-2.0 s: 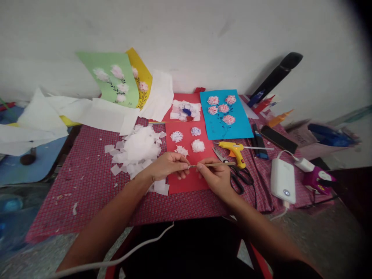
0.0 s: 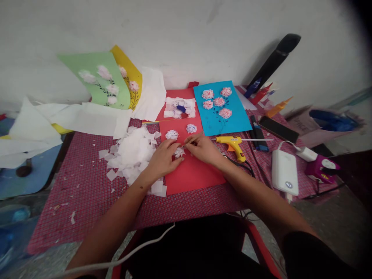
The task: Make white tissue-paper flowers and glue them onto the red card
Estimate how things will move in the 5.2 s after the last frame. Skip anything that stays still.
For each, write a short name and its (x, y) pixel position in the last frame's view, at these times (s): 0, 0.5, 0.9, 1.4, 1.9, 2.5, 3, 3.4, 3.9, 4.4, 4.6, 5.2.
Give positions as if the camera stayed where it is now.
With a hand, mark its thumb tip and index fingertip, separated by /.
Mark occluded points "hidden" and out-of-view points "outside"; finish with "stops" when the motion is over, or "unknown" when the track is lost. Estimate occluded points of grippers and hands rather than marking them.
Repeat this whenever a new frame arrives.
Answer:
wooden tweezers: (192, 139) (188, 137) (185, 137) (185, 137) (187, 137) (185, 137) (195, 133) (200, 139) (194, 150) (183, 157) stops
small white tissue-paper piece: (181, 148) (180, 149) hidden hidden hidden hidden (181, 147) (182, 151) (177, 155) hidden hidden hidden
left hand: (182, 158)/(182, 145) (182, 158)/(182, 146) (182, 158)/(181, 146) (182, 159)/(181, 145) (182, 158)/(182, 144) (182, 159)/(180, 145) (171, 155)/(176, 144) (163, 157)/(172, 156) (164, 156)/(173, 154) (164, 157)/(172, 155) (163, 157)/(172, 154) (166, 155)/(171, 154)
right hand: (188, 145)/(185, 147) (186, 143)/(182, 147) (184, 144)/(180, 149) (184, 145)/(179, 148) (185, 144)/(180, 147) (182, 145)/(178, 149) (186, 142)/(185, 146) (187, 147)/(186, 147) (181, 155)/(180, 156) (175, 158)/(174, 158) stops

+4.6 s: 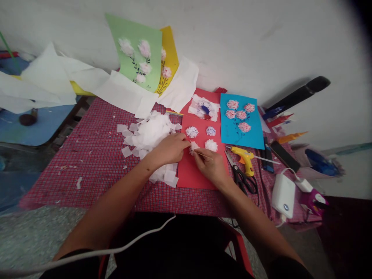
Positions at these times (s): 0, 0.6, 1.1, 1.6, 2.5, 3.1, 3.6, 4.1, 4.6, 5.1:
wooden tweezers: (201, 155) (199, 157) (202, 156) (202, 156) (220, 155) (200, 164) (199, 156) (202, 150) (203, 151) (203, 154)
left hand: (181, 149)/(189, 149) (185, 148)/(189, 149) (186, 150)/(189, 149) (190, 151)/(188, 152) (185, 148)/(188, 149) (185, 150)/(189, 151) (186, 148)/(188, 149) (186, 150)/(189, 148) (189, 149)/(189, 149) (189, 148)/(188, 149)
right hand: (195, 153)/(191, 153) (194, 154)/(191, 155) (195, 155)/(192, 154) (196, 155)/(192, 154) (206, 154)/(203, 154) (194, 160)/(189, 156) (195, 155)/(189, 152) (196, 150)/(191, 153) (195, 151)/(190, 150) (196, 152)/(191, 150)

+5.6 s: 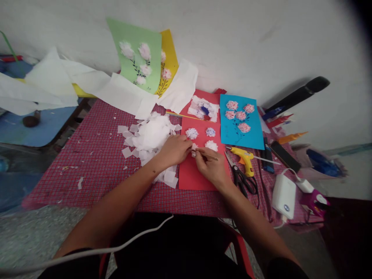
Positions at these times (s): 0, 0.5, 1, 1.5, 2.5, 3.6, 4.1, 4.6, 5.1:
wooden tweezers: (206, 155) (209, 156) (213, 160) (213, 162) (212, 164) (203, 159) (197, 153) (212, 156) (224, 166)
left hand: (189, 149)/(188, 149) (182, 147)/(190, 146) (189, 150)/(190, 151) (183, 151)/(183, 153) (189, 152)/(187, 154) (185, 152)/(185, 153) (189, 150)/(186, 152) (189, 151)/(186, 153) (182, 143)/(187, 144)
right hand: (198, 153)/(194, 152) (200, 153)/(195, 151) (202, 156)/(198, 154) (204, 158)/(198, 156) (204, 161)/(199, 158) (198, 158)/(193, 155) (195, 153)/(193, 157) (204, 155)/(198, 155) (217, 161)/(213, 158)

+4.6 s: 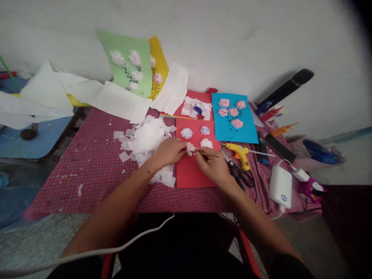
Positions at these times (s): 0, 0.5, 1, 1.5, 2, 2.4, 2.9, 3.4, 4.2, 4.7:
wooden tweezers: (206, 153) (218, 161) (216, 162) (193, 169) (194, 173) (181, 173) (187, 175) (205, 158) (202, 165) (204, 152)
small white tissue-paper piece: hidden hidden hidden hidden hidden (170, 170) (173, 171) (189, 151) (186, 150) (191, 150)
left hand: (184, 151)/(182, 153) (177, 143)/(181, 144) (172, 137)/(174, 139) (170, 155)/(173, 157) (171, 159)/(175, 162) (174, 138)/(177, 140) (175, 135)/(177, 134) (190, 153)/(189, 153) (185, 149)/(188, 150) (187, 149)/(190, 150)
right hand: (198, 153)/(193, 153) (211, 157)/(207, 155) (207, 159)/(203, 154) (183, 170)/(177, 172) (183, 174)/(177, 174) (176, 175)/(173, 172) (177, 175)/(179, 175) (193, 155)/(197, 154) (194, 161)/(189, 157) (197, 150)/(193, 150)

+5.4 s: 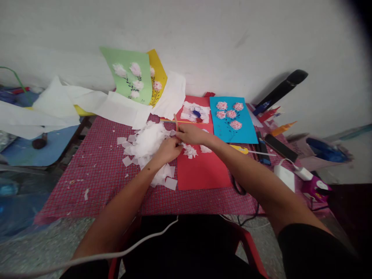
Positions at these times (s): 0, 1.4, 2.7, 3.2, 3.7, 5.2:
wooden tweezers: (177, 126) (208, 126) (211, 136) (184, 122) (180, 129) (182, 131)
small white tissue-paper piece: (179, 143) (188, 136) (192, 144) (183, 139) hidden hidden
left hand: (180, 147)/(179, 151) (187, 138)/(185, 136) (191, 144)/(190, 145) (182, 143)/(180, 146) (183, 145)/(182, 148) (182, 148)/(183, 147)
right hand: (176, 133)/(181, 139) (196, 127)/(197, 131) (197, 139)/(196, 138) (177, 132)/(183, 137) (181, 138)/(185, 141) (183, 141)/(185, 144)

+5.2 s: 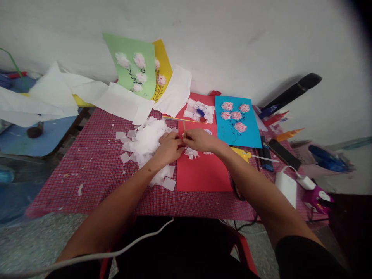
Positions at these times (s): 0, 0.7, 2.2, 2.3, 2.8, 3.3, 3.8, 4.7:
wooden tweezers: (185, 130) (187, 136) (222, 137) (220, 146) (199, 187) (194, 184) stops
small white tissue-paper piece: hidden hidden (204, 147) (200, 157) (196, 164) (193, 163) stops
left hand: (183, 147)/(184, 147) (183, 147)/(185, 146) (179, 148)/(187, 141) (184, 152)/(192, 142) (196, 160)/(196, 149) (191, 155)/(193, 143) (190, 158)/(191, 147) (190, 154)/(189, 147)
right hand: (184, 140)/(187, 144) (185, 140)/(189, 144) (207, 142)/(207, 147) (210, 150)/(208, 153) (202, 180)/(197, 179) (204, 163)/(202, 164) (198, 156)/(197, 158) (198, 155)/(198, 153)

